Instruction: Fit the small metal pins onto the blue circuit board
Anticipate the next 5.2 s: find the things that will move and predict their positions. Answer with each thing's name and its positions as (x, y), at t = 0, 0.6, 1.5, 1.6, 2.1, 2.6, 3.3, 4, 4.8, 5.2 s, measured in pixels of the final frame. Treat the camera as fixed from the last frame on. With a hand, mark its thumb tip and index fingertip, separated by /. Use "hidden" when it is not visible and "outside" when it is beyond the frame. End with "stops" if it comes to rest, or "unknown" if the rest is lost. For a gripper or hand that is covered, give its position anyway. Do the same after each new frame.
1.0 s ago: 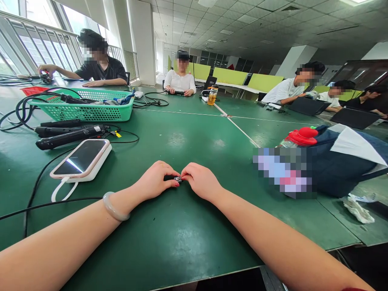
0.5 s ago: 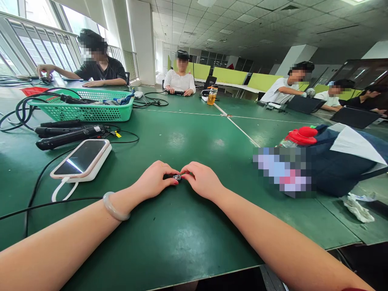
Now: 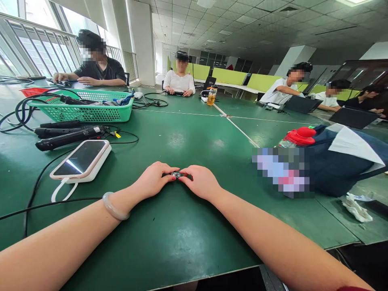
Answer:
small blue circuit board: (176, 175) (170, 176) hidden hidden hidden (163, 171) (158, 166) (167, 168) (175, 173) (175, 172)
left hand: (175, 176)/(180, 171) (176, 176)/(182, 172) (125, 160)/(132, 161) (126, 159)/(131, 162) (138, 156)/(143, 158) (168, 166)/(172, 165) (162, 161)/(165, 161) (170, 171)/(173, 165) (176, 179)/(182, 167) (176, 177)/(182, 166)
right hand: (180, 177)/(179, 177) (171, 182)/(176, 180) (184, 173)/(182, 176) (184, 173)/(182, 176) (183, 174)/(181, 178) (175, 181)/(175, 168) (170, 188)/(164, 185) (181, 178)/(179, 180) (179, 172)/(182, 178) (178, 173)/(181, 178)

